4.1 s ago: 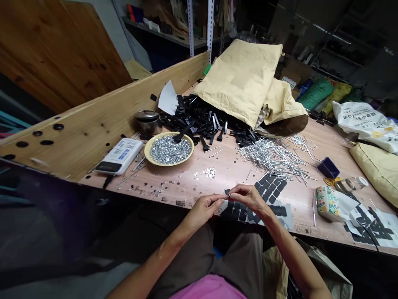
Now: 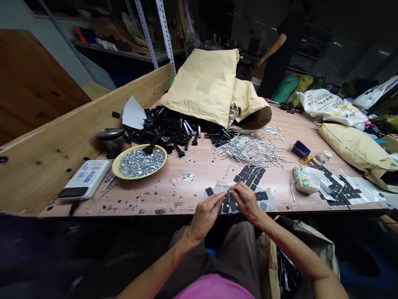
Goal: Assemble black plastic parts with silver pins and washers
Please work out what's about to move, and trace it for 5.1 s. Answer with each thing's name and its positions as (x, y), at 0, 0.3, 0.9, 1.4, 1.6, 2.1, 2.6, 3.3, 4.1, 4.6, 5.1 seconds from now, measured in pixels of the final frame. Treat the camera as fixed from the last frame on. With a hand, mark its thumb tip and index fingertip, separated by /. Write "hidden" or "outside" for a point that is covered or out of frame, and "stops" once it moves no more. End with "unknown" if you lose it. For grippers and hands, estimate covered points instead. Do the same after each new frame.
bunch of black plastic parts: hidden hidden hidden hidden hidden hidden hidden hidden hidden (179, 144) (198, 147)
left hand: (224, 199)/(229, 196) (224, 200)/(230, 197) (235, 188)/(233, 184) (204, 188)/(199, 181) (203, 189)/(198, 181) (202, 190)/(198, 181) (227, 173)/(224, 172) (179, 160)/(175, 150) unknown
right hand: (230, 192)/(226, 195) (227, 189)/(230, 199) (236, 190)/(231, 190) (253, 178)/(251, 181) (251, 180)/(249, 185) (245, 186)/(245, 190) (285, 221)/(282, 223) (197, 154)/(195, 156) (185, 139)/(185, 137) (192, 136)/(197, 143) (195, 136)/(198, 141)

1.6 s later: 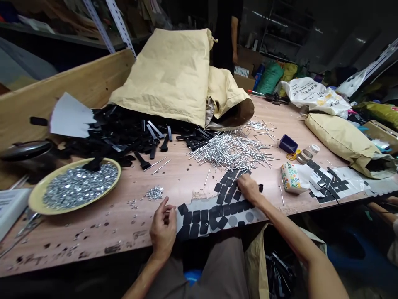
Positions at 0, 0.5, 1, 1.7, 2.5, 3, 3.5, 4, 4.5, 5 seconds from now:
bunch of black plastic parts: hidden hidden hidden hidden hidden (139, 153) (164, 154) (140, 154) (141, 153) (148, 158)
left hand: (173, 209)/(167, 198) (172, 209)/(167, 198) (205, 182)/(202, 181) (141, 173)/(134, 161) unknown
right hand: (235, 185)/(234, 191) (229, 193)/(229, 198) (275, 233)/(272, 235) (163, 164)/(162, 166) (149, 144)/(149, 142) (158, 140)/(166, 148) (158, 141)/(164, 146) (168, 130)/(171, 135) (158, 158)/(157, 161) (154, 133)/(159, 132)

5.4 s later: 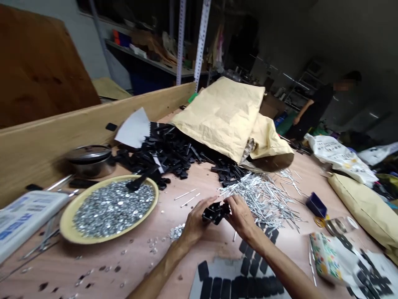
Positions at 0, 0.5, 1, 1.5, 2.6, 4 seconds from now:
bunch of black plastic parts: (216, 213) (221, 237) (213, 243) (219, 245) (214, 244) (180, 232)
small bunch of silver pins: hidden (256, 195) (262, 197) (256, 240) (244, 236) (216, 207)
left hand: (215, 210)/(218, 203) (240, 252)/(234, 246) (229, 251)/(223, 243) (232, 256)/(227, 240) (224, 253)/(220, 244) (199, 245)/(194, 241)
right hand: (228, 210)/(222, 203) (257, 203)/(249, 195) (259, 198)/(259, 192) (254, 242)/(255, 238) (254, 228)/(257, 219) (221, 198)/(228, 187)

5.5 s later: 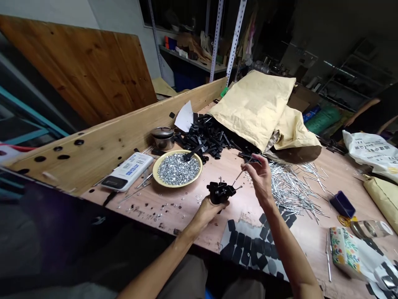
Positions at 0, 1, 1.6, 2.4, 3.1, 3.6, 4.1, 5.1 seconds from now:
bunch of black plastic parts: (220, 192) (232, 199) (242, 204) (250, 203) (260, 202) (260, 197) (255, 194) (257, 199)
silver pin: hidden (250, 181) (254, 195) hidden hidden hidden hidden hidden
left hand: (230, 203)/(227, 203) (241, 209)/(239, 203) (245, 214)/(244, 209) (260, 226)/(257, 219) (259, 217)/(262, 188) (265, 206)/(263, 194) (256, 200)/(253, 194) (261, 209)/(262, 195)
right hand: (244, 165)/(248, 156) (253, 183)/(249, 186) (257, 191)/(258, 191) (255, 213)/(248, 206) (255, 202)/(253, 195) (260, 199)/(260, 190) (258, 194)/(256, 187) (256, 202)/(256, 195)

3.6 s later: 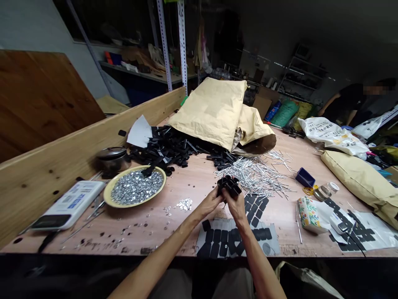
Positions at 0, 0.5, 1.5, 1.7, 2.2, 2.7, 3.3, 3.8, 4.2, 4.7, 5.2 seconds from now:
bunch of black plastic parts: (228, 187) (225, 186) (227, 190) (227, 189) (242, 188) (243, 189) (215, 187) (210, 187) stops
silver pin: hidden hidden hidden hidden hidden hidden hidden hidden hidden (180, 226) (174, 217)
left hand: (230, 193)/(230, 183) (224, 191)/(222, 187) (228, 197)/(229, 185) (225, 192)/(225, 186) (216, 186)/(209, 190) (218, 191)/(216, 189) (215, 184)/(210, 192) (205, 181)/(202, 187) (204, 215)/(205, 218) (181, 231)/(185, 235) (173, 219)/(177, 223)
right hand: (223, 188)/(224, 180) (223, 184)/(222, 179) (221, 191)/(223, 187) (224, 188)/(224, 189) (230, 186)/(232, 188) (231, 188)/(233, 190) (212, 189)/(216, 186) (213, 191)/(212, 187) (219, 215)/(215, 219) (196, 199)/(193, 201) (193, 197)/(190, 200)

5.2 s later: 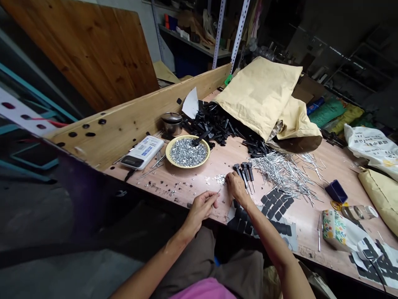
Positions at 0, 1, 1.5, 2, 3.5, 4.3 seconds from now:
silver pin: (220, 192) (241, 199) (247, 212) (251, 214) (257, 215) (260, 218)
left hand: (221, 194)/(219, 197) (245, 205)/(244, 195) (250, 219)/(248, 218) (252, 218)/(253, 218) (251, 219)/(255, 215) (265, 223)/(260, 224)
right hand: (229, 178)/(225, 180) (247, 202)/(243, 200) (254, 214)/(246, 211) (258, 217)/(251, 215) (263, 217)/(257, 217) (267, 222)/(257, 217)

